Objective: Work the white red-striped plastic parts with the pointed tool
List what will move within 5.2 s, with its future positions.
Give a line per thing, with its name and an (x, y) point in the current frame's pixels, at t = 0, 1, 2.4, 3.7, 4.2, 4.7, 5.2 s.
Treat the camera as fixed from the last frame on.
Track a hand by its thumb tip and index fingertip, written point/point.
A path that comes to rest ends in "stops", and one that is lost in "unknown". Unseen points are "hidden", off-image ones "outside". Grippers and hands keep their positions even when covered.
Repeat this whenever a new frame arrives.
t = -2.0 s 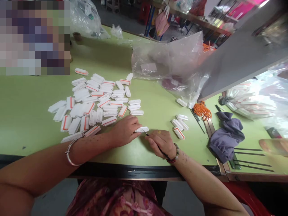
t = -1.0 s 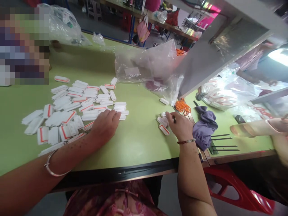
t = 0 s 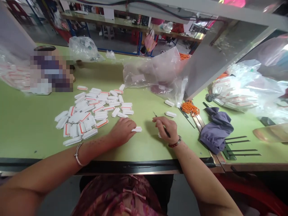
black pointed tool: (164, 128) (156, 135) (146, 140) (145, 145) (145, 141) stops
white red-striped plastic part: (137, 129) (137, 134) (130, 131) (135, 131) stops
left hand: (135, 132)/(135, 129) (135, 136)/(136, 133) (133, 133)/(130, 130) stops
right hand: (158, 122)/(153, 121) (150, 132)/(142, 129) (142, 140)/(137, 139) (138, 138)/(133, 140) (139, 137)/(135, 137) stops

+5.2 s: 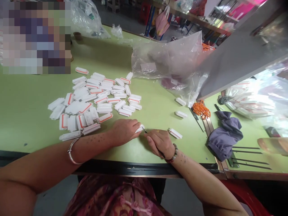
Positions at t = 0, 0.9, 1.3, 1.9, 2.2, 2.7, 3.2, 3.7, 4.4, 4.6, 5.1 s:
black pointed tool: (156, 145) (191, 113) (172, 110) (169, 125) (168, 110) (156, 137) (159, 141) stops
white red-striped plastic part: (140, 128) (135, 112) (135, 111) hidden hidden hidden hidden hidden hidden hidden hidden
white red-striped plastic part: (181, 114) (181, 114) (175, 116) (166, 119) (148, 123) (137, 126) stops
white red-striped plastic part: (180, 101) (180, 101) (168, 104) (167, 107) (167, 109) (166, 112) stops
left hand: (140, 131)/(137, 129) (137, 121)/(142, 116) (138, 127)/(140, 125) (147, 123)/(152, 113) (146, 125)/(146, 121) (136, 129)/(141, 126) (135, 127)/(140, 123) (136, 126)/(141, 121) (136, 128)/(141, 124) stops
right hand: (148, 138)/(143, 138) (182, 110)/(188, 102) (167, 110)/(165, 104) (164, 137)/(163, 131) (163, 119)/(163, 113) (153, 135)/(144, 129) (157, 140)/(147, 136) (152, 140)/(144, 136) (151, 137)/(145, 137) (152, 137)/(145, 137) (152, 137)/(145, 135)

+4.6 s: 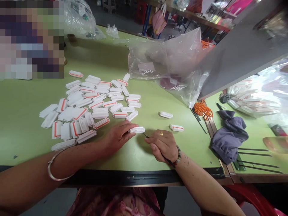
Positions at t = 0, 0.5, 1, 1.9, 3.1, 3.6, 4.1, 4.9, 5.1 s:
black pointed tool: (158, 149) (158, 149) (156, 148) (162, 153) (158, 148) (156, 147) (172, 117) (156, 136) (155, 132)
white red-striped plastic part: (137, 130) (137, 130) (137, 130) (137, 136) (137, 136) (138, 134) (129, 120) (127, 122) (127, 122)
white red-striped plastic part: (166, 115) (166, 115) (166, 115) (166, 115) (166, 115) (166, 115) (163, 114) (137, 134) (136, 133)
left hand: (134, 133)/(139, 128) (135, 134)/(139, 129) (135, 134)/(139, 129) (136, 139)/(139, 136) (135, 138)/(137, 138) (133, 135)/(138, 133) (126, 123)/(131, 117) (135, 137)/(140, 129) (134, 138)/(135, 133)
right hand: (152, 145)/(144, 145) (151, 145)/(144, 142) (149, 142)/(144, 142) (151, 143)/(145, 147) (146, 139)/(140, 146) (144, 139)/(139, 144) (166, 113)/(165, 110) (148, 130)/(142, 126) (148, 126)/(144, 124)

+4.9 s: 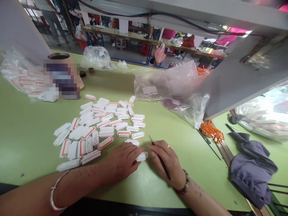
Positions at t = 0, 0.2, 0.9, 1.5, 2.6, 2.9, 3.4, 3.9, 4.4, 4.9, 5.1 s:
black pointed tool: (161, 161) (161, 156) (166, 159) (161, 179) (163, 169) (162, 172) (164, 176) (159, 177) (162, 177) stops
white red-striped plastic part: (142, 157) (140, 156) (140, 154) (138, 156) (136, 159) (135, 162) (138, 158) (139, 156) stops
left hand: (139, 160)/(144, 151) (138, 161)/(140, 155) (136, 156)/(139, 152) (134, 158)/(140, 155) (137, 161)/(144, 152) (137, 166)/(142, 154) (133, 159)/(135, 157) (135, 159)/(138, 156) stops
right hand: (152, 153)/(146, 148) (153, 148)/(149, 146) (157, 151)/(151, 147) (145, 169)/(139, 169) (148, 158)/(144, 167) (146, 162)/(145, 171) (147, 164)/(142, 169) (144, 166)/(136, 167) (146, 165)/(138, 166) (146, 162)/(142, 167) (147, 164)/(143, 168)

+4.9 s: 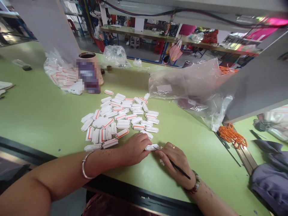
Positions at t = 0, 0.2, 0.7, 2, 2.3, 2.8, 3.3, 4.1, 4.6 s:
black pointed tool: (176, 167) (177, 167) (197, 164) (167, 172) (178, 167) (178, 144) (173, 147) stops
white red-striped plastic part: (162, 162) (162, 162) (162, 162) (147, 151) (147, 150) (142, 148) hidden hidden hidden
white red-striped plastic part: (152, 147) (152, 147) (148, 134) hidden hidden hidden hidden hidden hidden
pile of white red-striped plastic parts: (119, 119) (119, 119) (119, 119) (119, 119) (119, 119) (119, 119) (127, 122) (132, 121) (138, 122)
left hand: (150, 150)/(151, 148) (149, 150)/(151, 148) (146, 144)/(152, 138) (148, 154)/(146, 149) (146, 153)/(146, 148) (128, 150)/(130, 135) (116, 133)/(110, 118) (133, 168)/(139, 141) (125, 100)/(121, 91)
right hand: (160, 153)/(157, 157) (162, 154)/(158, 158) (177, 147)/(168, 150) (154, 160)/(147, 160) (167, 153)/(160, 148) (186, 142)/(178, 133) (131, 158)/(132, 134) (167, 102)/(163, 99) (165, 100)/(162, 98)

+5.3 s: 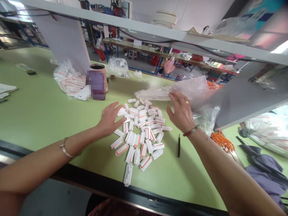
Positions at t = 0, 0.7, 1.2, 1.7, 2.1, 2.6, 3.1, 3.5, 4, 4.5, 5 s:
pile of white red-striped plastic parts: (140, 132) (141, 137) (145, 138) (150, 127) (152, 125) (148, 126) stops
clear plastic bag with white label: (157, 94) (116, 130) (110, 119) (106, 130) (110, 125) (108, 127) (105, 132) (109, 130) (115, 131) (115, 132) (110, 127)
handful of white plastic parts: hidden hidden hidden hidden (143, 131) (148, 135) (129, 130) (123, 143) (119, 154) hidden hidden
handful of white red-striped parts: hidden hidden hidden hidden hidden hidden hidden hidden (164, 143) (164, 145) (136, 150)
left hand: (128, 117)/(124, 105) (118, 153)/(122, 136) (91, 123)/(98, 114) (108, 137)/(113, 128) (114, 136)/(116, 126) (116, 136)/(116, 128) (119, 131)/(119, 125) (115, 130)/(117, 126) (117, 133)/(120, 129) (126, 139)/(126, 139) (124, 137)/(125, 136)
right hand: (168, 107)/(168, 94) (131, 169)/(120, 160) (113, 198)/(106, 175) (137, 149)/(133, 138) (139, 139)/(140, 133) (144, 130)/(142, 132) (128, 129)/(126, 123) (143, 135)/(138, 122) (157, 150)/(158, 138) (157, 143)/(153, 139) (129, 132)/(125, 137)

